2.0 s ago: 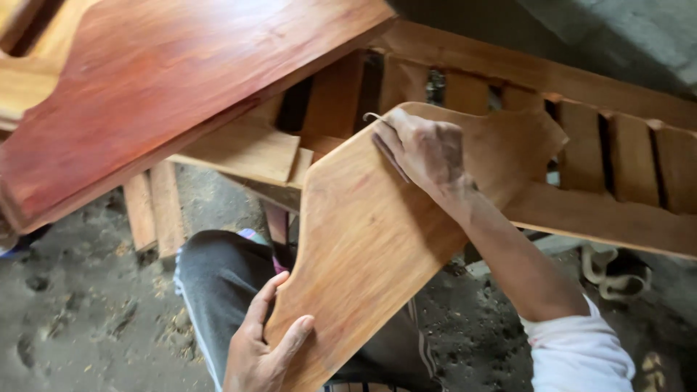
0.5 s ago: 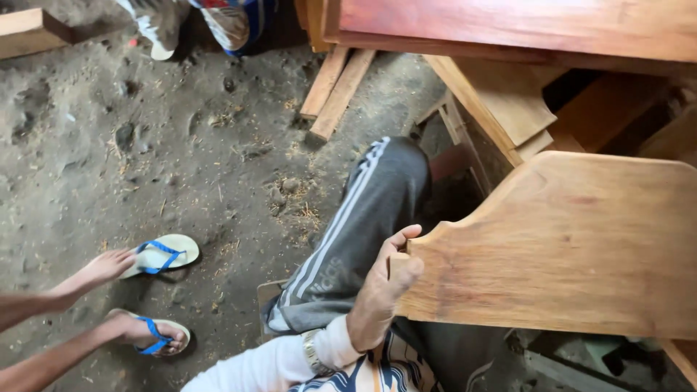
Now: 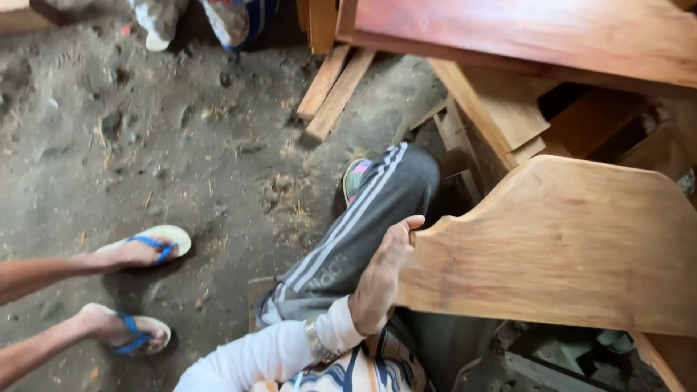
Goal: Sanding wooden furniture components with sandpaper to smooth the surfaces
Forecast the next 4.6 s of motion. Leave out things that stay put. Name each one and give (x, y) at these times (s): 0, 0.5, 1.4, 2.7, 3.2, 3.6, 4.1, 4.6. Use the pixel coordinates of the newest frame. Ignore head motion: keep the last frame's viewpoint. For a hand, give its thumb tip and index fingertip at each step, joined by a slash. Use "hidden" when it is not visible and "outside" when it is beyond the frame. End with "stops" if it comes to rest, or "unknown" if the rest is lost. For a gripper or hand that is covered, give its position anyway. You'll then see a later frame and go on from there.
light wooden panel with curved edge: (577, 250) (588, 249) (590, 248) (591, 254) (584, 257) (592, 251) (582, 246) (578, 243)
small folded piece of sandpaper: hidden hidden outside (642, 292) outside outside (695, 308) (595, 306)
left hand: (408, 236)/(428, 222) (415, 242)/(431, 233) (406, 217)/(428, 214) (409, 209)/(434, 208) (409, 209)/(433, 207) (406, 206)/(432, 207) (408, 201)/(429, 202) (408, 201)/(427, 200)

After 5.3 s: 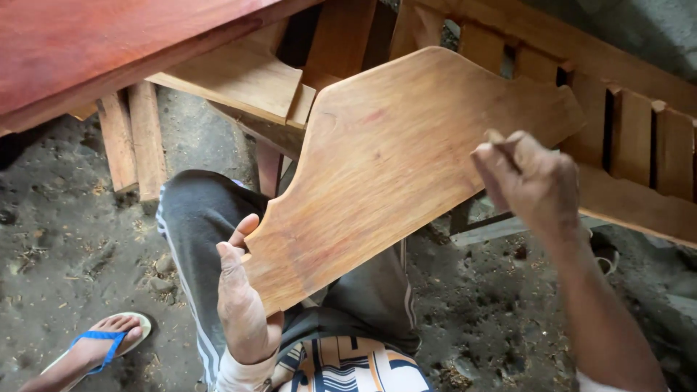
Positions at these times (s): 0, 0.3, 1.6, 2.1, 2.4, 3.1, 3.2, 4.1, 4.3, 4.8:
light wooden panel with curved edge: (397, 163) (399, 163) (397, 163) (390, 169) (394, 163) (395, 161) (393, 160) (406, 149) (404, 137) (406, 142)
small folded piece of sandpaper: (497, 144) (534, 92) (504, 84) (494, 77) (488, 73) (472, 63) (472, 60) (342, 137) hidden hidden
left hand: (219, 247)/(256, 219) (218, 246)/(254, 219) (224, 250)/(256, 219) (223, 251)/(258, 223) (229, 246)/(262, 219) (228, 246)/(261, 218) (229, 244)/(261, 217) (255, 228)/(282, 207) stops
right hand: (478, 152)/(492, 157) (520, 92)/(534, 107) (482, 79)/(513, 90) (383, 126)/(406, 139) (424, 77)/(438, 79) (460, 71)/(466, 59) (463, 74)/(470, 54) (311, 135)/(347, 126) (444, 44)/(444, 58) (325, 139)/(358, 131)

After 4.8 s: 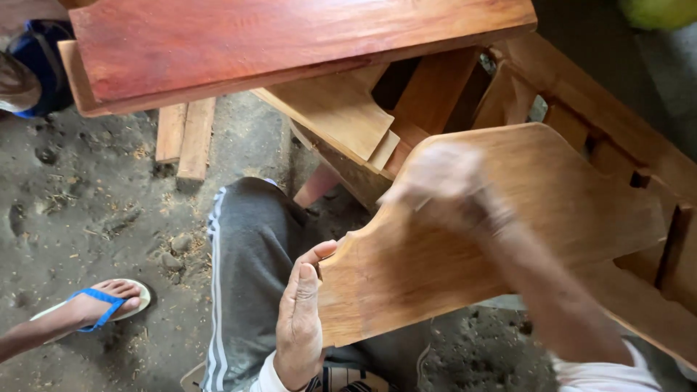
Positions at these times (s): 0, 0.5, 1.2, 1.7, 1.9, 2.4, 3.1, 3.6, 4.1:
right hand: (399, 197)/(433, 197) (380, 131)/(375, 160) (395, 147)/(436, 158) (542, 135)/(547, 149) (517, 135)/(543, 164) (494, 146)/(512, 170) (512, 166)/(537, 192) (568, 164)/(582, 190) (656, 171)/(653, 190)

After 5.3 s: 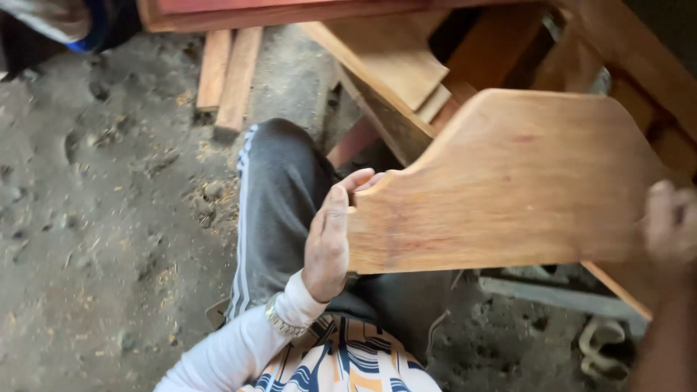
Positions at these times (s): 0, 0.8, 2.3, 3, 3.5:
light wooden panel with curved edge: (534, 191) (509, 196) (512, 190) (509, 188) (516, 186)
left hand: (337, 187)/(368, 171) (322, 172)/(369, 163) (334, 166)/(379, 159) (346, 168)/(381, 171) (354, 170)/(389, 176)
right hand: (654, 182)/(649, 218) (451, 188)/(464, 213) (394, 220)/(414, 235) (488, 176)/(493, 200) (471, 167)/(484, 191)

